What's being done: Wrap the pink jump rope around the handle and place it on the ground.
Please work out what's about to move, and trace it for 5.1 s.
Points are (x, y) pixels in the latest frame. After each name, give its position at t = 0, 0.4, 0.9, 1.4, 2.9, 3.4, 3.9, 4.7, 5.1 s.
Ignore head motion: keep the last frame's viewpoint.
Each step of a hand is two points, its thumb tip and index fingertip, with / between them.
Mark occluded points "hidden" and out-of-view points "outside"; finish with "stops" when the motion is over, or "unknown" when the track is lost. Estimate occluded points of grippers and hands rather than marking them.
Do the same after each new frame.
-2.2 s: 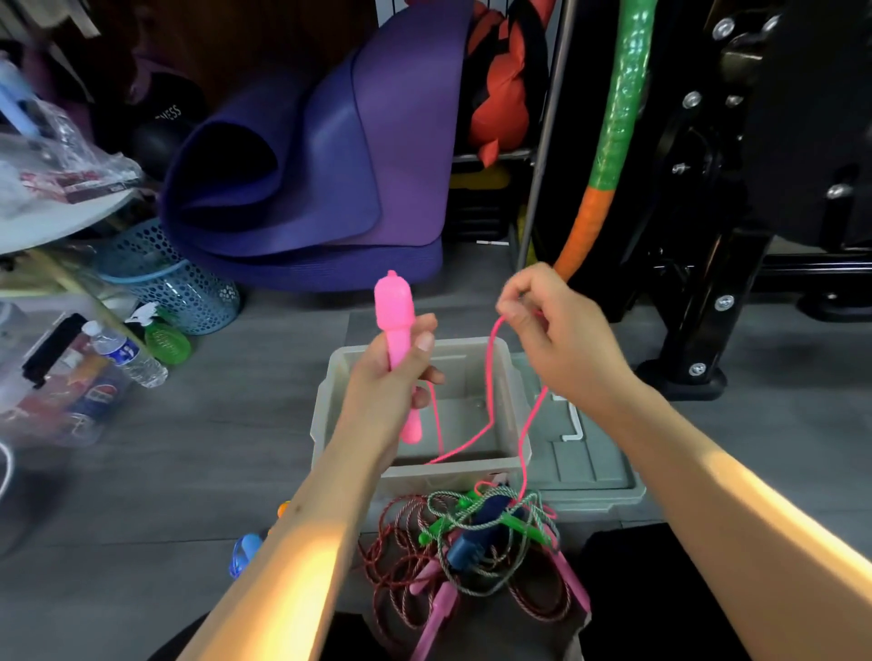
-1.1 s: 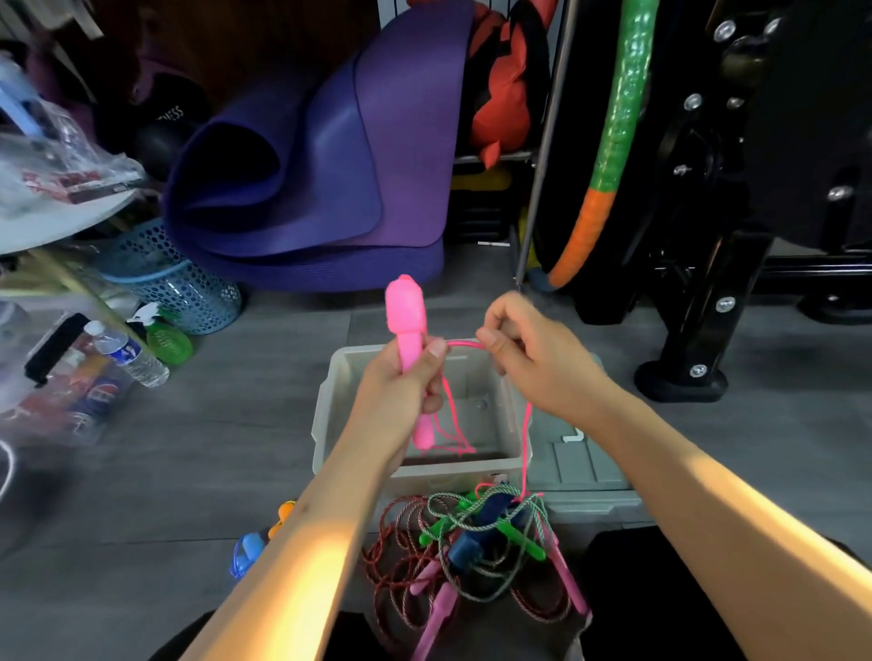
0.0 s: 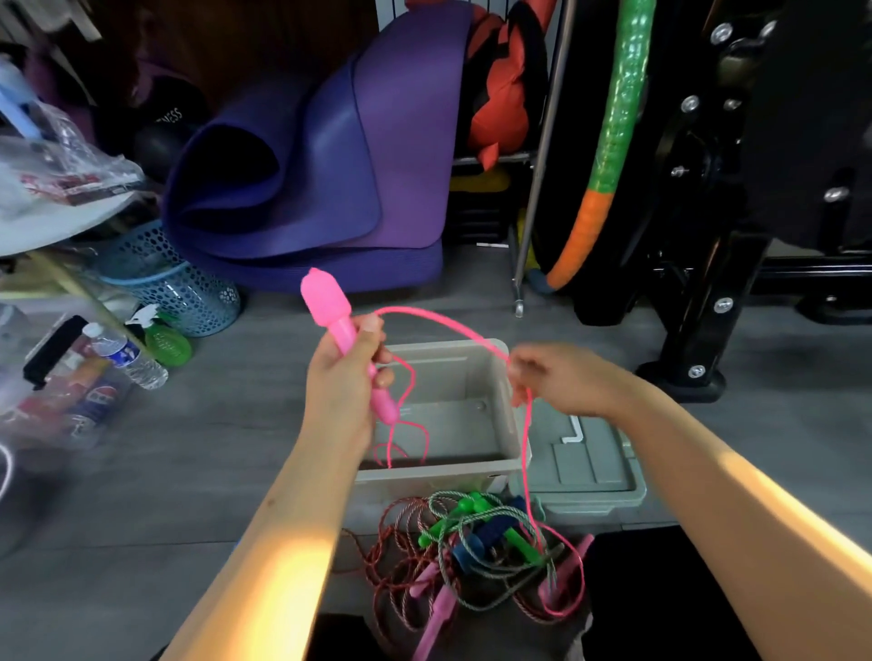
pink jump rope: (422, 375) (458, 387) (428, 367) (464, 388) (429, 373) (448, 388) (461, 392) (433, 379) (463, 387)
left hand: (375, 321)/(378, 324) (458, 354)/(467, 341) (394, 335)/(398, 325) (449, 353)/(455, 332) (401, 328)/(408, 325) (420, 337)/(427, 344) (446, 348)/(457, 331) (396, 329)/(404, 327) (449, 349)/(454, 354)
right hand: (504, 365)/(513, 388) (485, 318)/(481, 330) (518, 311)/(523, 336) (489, 329)/(497, 351) (541, 288)/(517, 271) (486, 383)/(490, 393) (499, 311)/(476, 298) (537, 299)/(516, 299) (479, 344)/(476, 338)

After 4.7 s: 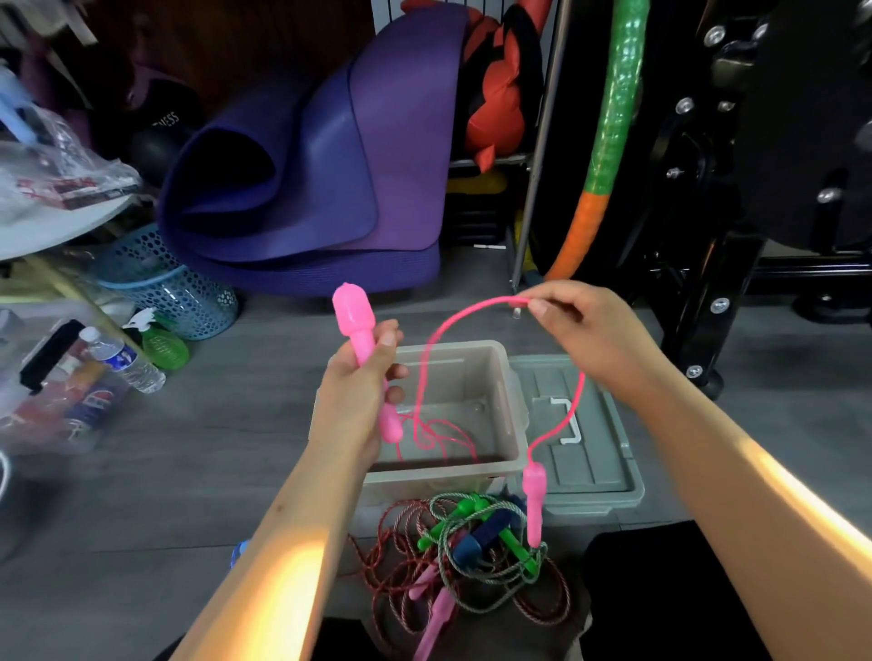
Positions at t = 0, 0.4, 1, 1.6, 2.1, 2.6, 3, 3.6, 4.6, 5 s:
pink jump rope: (429, 382) (460, 390) (429, 376) (436, 392) (430, 386) (475, 391) (461, 394) (459, 399) (452, 397) (449, 382)
left hand: (392, 332)/(401, 330) (445, 352)/(450, 357) (409, 339)/(412, 339) (426, 341)/(433, 351) (414, 350)/(416, 346) (483, 387)/(493, 381) (480, 377)/(481, 385) (463, 369)/(478, 372) (460, 405)/(472, 396) (450, 373)/(462, 372)
right hand: (533, 301)/(511, 302) (475, 346)/(472, 341) (521, 302)/(505, 314) (476, 368)/(494, 383) (504, 370)/(497, 357) (487, 339)/(488, 320) (490, 330)/(486, 318) (481, 344)/(477, 344) (487, 330)/(459, 316) (487, 348)/(495, 325)

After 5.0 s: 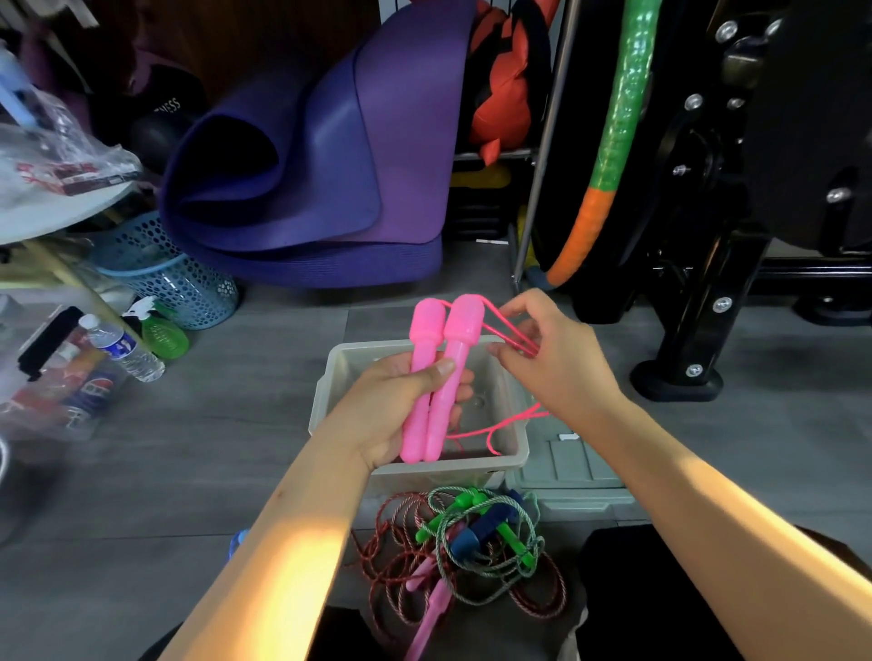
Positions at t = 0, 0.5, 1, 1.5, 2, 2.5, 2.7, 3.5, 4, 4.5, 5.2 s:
pink jump rope: (452, 375) (456, 374) (446, 373) (449, 370) (441, 372) (431, 373) (428, 376) (403, 368) (469, 410) (506, 471) (454, 385)
left hand: (455, 366)/(466, 365) (456, 371)/(465, 367) (449, 366)/(461, 362) (450, 361)/(460, 359) (447, 357)/(459, 359) (439, 352)/(445, 359) (439, 354)/(450, 356) (403, 349)/(404, 338) (486, 433)/(489, 406) (507, 510)/(509, 504) (465, 406)/(474, 402)
right hand: (492, 342)/(501, 319) (494, 334)/(494, 341) (495, 320)/(489, 349) (501, 333)/(486, 321) (484, 351)/(475, 356) (462, 375)/(456, 377) (465, 381)/(454, 395) (481, 372)/(488, 376) (478, 373)/(467, 360) (486, 433)/(470, 421) (451, 348)/(456, 382)

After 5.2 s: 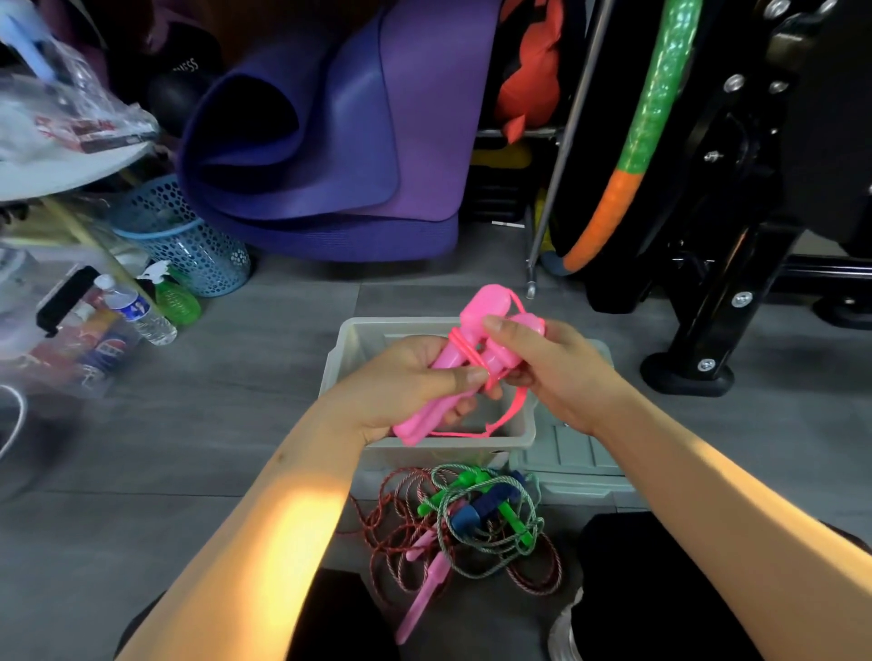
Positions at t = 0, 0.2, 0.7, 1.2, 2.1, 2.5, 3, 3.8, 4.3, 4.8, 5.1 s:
pink jump rope: (473, 358) (477, 358) (479, 354) (462, 338) (500, 420) (460, 350) (442, 335) (487, 439) (449, 343) (457, 342) (469, 328)
left hand: (483, 380)/(492, 377) (488, 375)/(498, 376) (509, 348)/(492, 383) (471, 336)/(463, 361) (497, 446)/(489, 436) (451, 376)/(441, 387) (442, 339)/(434, 360) (475, 462)/(459, 460) (450, 360)/(438, 383) (458, 358)/(460, 377) (464, 354)/(460, 374)
right hand: (473, 320)/(475, 356) (477, 320)/(477, 353) (473, 321)/(489, 346) (489, 305)/(476, 355) (473, 373)/(482, 362) (497, 300)/(461, 360) (482, 365)/(486, 367) (468, 405)/(480, 391) (467, 342)/(451, 362) (477, 347)/(468, 361) (486, 329)/(484, 354)

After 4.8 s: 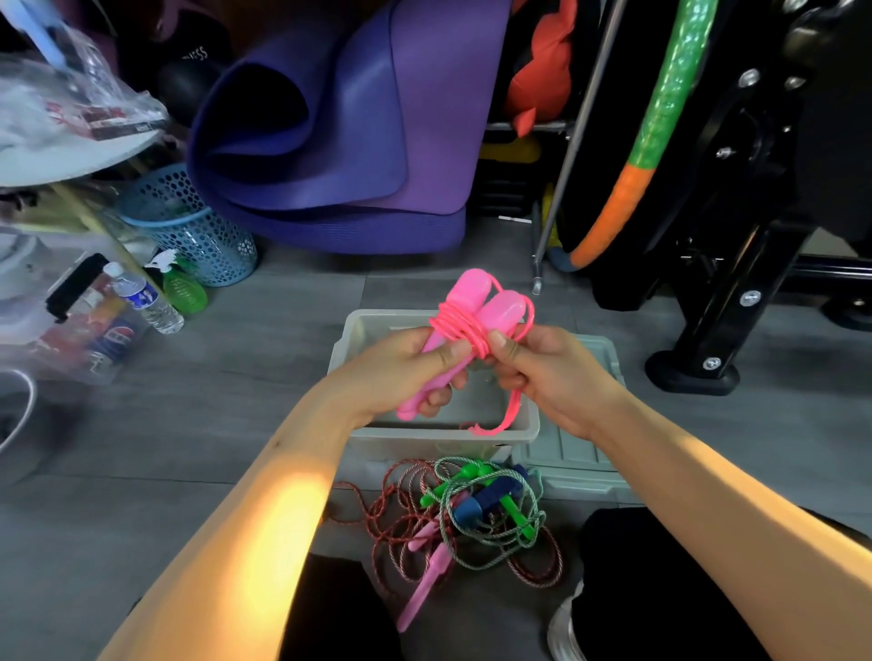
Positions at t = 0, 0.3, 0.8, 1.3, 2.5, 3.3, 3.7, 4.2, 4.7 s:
pink jump rope: (466, 333) (478, 319) (476, 317) (464, 300) (482, 356) (499, 416) (481, 358) (486, 324) (459, 313)
left hand: (467, 348)/(468, 367) (473, 345)/(468, 365) (472, 358)/(476, 377) (455, 330)/(465, 355) (465, 384)/(450, 406) (462, 437)/(451, 443) (446, 386)/(451, 400) (465, 355)/(468, 374) (452, 332)/(448, 355)
right hand: (485, 338)/(476, 352) (495, 321)/(492, 345) (502, 313)/(497, 336) (485, 319)/(465, 332) (483, 349)/(494, 352) (473, 359)/(478, 382) (525, 321)/(459, 341) (472, 333)/(464, 357) (468, 352)/(471, 368)

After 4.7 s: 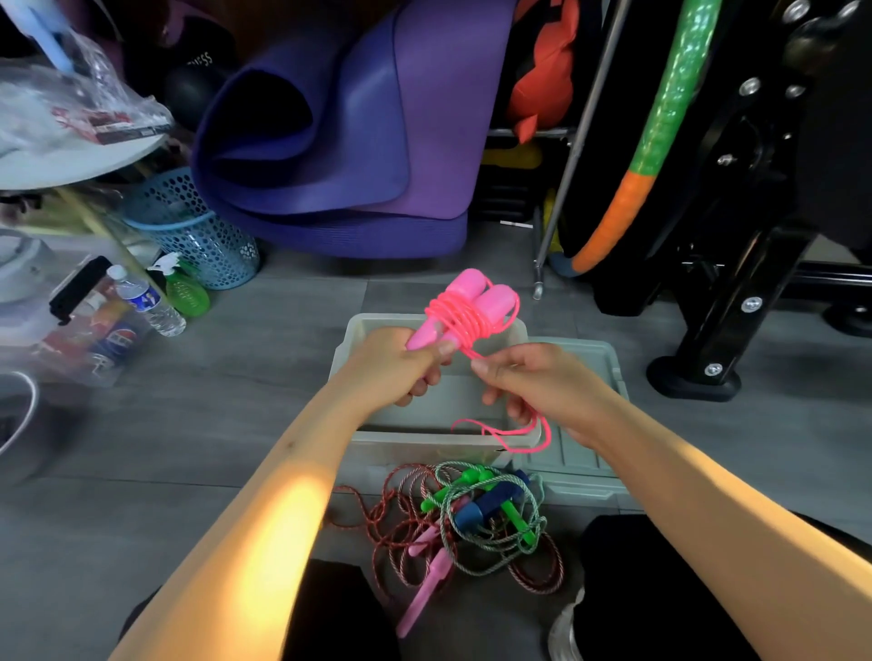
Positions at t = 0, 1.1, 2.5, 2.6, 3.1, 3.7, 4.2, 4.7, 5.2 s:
pink jump rope: (462, 319) (504, 429) (479, 325) (465, 319) (444, 308) (506, 421) (502, 429) (482, 367) (483, 329)
left hand: (455, 338)/(451, 361) (471, 449)/(450, 453) (461, 348)/(457, 368) (453, 343)/(447, 365) (440, 329)/(424, 359) (481, 436)/(460, 446) (468, 445)/(448, 447) (457, 396)/(449, 402) (464, 354)/(466, 372)
right hand: (470, 359)/(473, 374) (472, 389)/(486, 379) (479, 336)/(469, 365) (472, 350)/(468, 368) (492, 353)/(488, 381) (487, 382)/(493, 376) (482, 377)/(496, 386) (537, 337)/(471, 345) (468, 354)/(453, 347)

